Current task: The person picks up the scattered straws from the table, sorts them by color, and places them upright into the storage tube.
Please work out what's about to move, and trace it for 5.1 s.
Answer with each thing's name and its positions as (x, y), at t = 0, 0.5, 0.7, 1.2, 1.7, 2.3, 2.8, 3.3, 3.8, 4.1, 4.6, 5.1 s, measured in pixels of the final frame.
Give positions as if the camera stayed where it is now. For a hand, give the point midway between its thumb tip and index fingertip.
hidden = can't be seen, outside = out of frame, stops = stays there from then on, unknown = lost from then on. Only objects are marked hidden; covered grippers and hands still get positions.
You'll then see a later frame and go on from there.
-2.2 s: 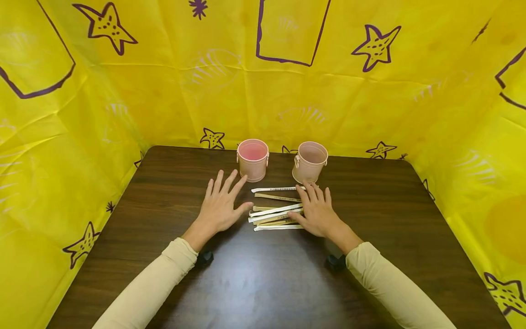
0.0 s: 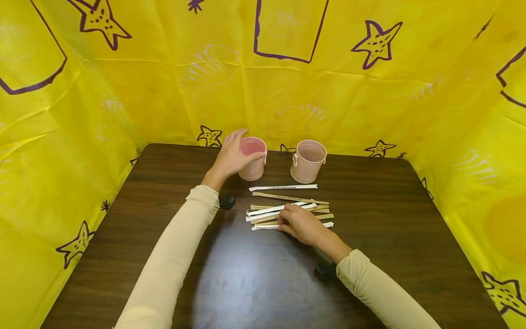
white paper-wrapped straw: (293, 226) (292, 222) (292, 214) (290, 192) (298, 169) (299, 140) (283, 131) (269, 136) (263, 145) stops
right hand: (276, 230) (277, 224) (278, 216) (282, 185) (297, 160) (306, 131) (289, 123) (269, 128) (264, 138) (264, 139) (268, 145) (269, 176)

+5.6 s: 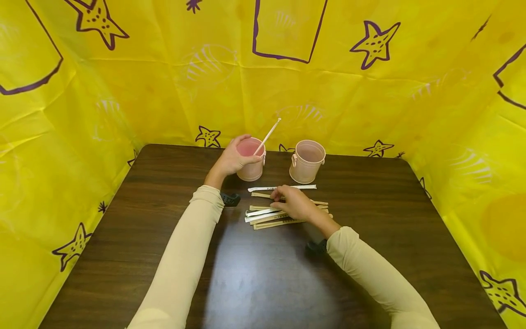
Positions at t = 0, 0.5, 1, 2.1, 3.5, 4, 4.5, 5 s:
white paper-wrapped straw: (278, 209) (279, 209) (280, 211) (286, 171) (277, 127) (264, 139) (262, 148) (261, 153)
right hand: (268, 203) (268, 211) (267, 210) (281, 163) (278, 122) (263, 134) (260, 140) (265, 152)

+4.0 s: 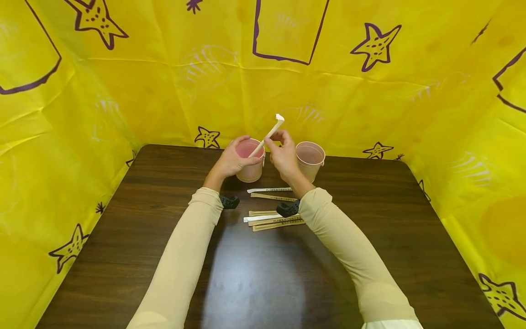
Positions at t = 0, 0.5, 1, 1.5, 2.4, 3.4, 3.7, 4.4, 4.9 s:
white paper-wrapped straw: (264, 141) (261, 150) stops
white wrapped straw with black print: (281, 189) (281, 189) (281, 189) (281, 189) (282, 193) (285, 189) (289, 183) (294, 151) (285, 146)
right hand: (263, 136) (260, 141) (265, 153) (268, 180) (270, 192) (276, 188) (279, 178) (292, 150) (284, 145)

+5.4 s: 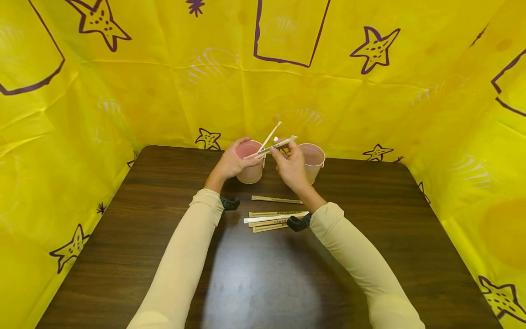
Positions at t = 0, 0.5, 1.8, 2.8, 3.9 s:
right hand: (269, 146) (259, 150) (269, 179) (272, 219) (271, 219)

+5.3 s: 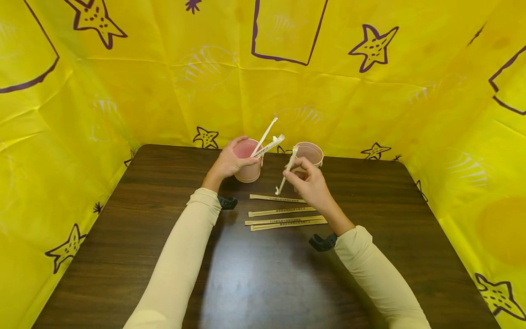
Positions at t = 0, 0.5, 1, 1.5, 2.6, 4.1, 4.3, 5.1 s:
white paper-wrapped straw: (287, 171) (294, 151) (280, 149) (269, 149) (261, 154) stops
left hand: (250, 148) (250, 148) (250, 149) (250, 148) (248, 148) (297, 145) (311, 151) (319, 145)
right hand: (283, 172) (289, 151) (278, 147) (266, 147) (265, 169) (278, 220) (278, 228) (277, 229)

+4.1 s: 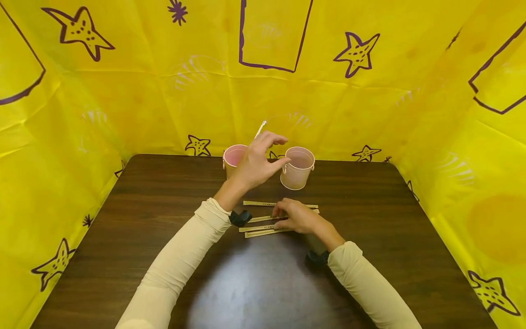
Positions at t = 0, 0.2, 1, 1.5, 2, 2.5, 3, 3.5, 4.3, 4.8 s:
brown paper-wrapped straw: (282, 229) (282, 229) (285, 231) (285, 230) (287, 227) (304, 217) (320, 204) (327, 180) (329, 137) (316, 152)
left hand: (286, 150) (300, 155) (309, 150) (305, 155) stops
right hand: (271, 225) (271, 233) (270, 234) (271, 234) (272, 233) (291, 221) (312, 204) (320, 170) (332, 129) (316, 148)

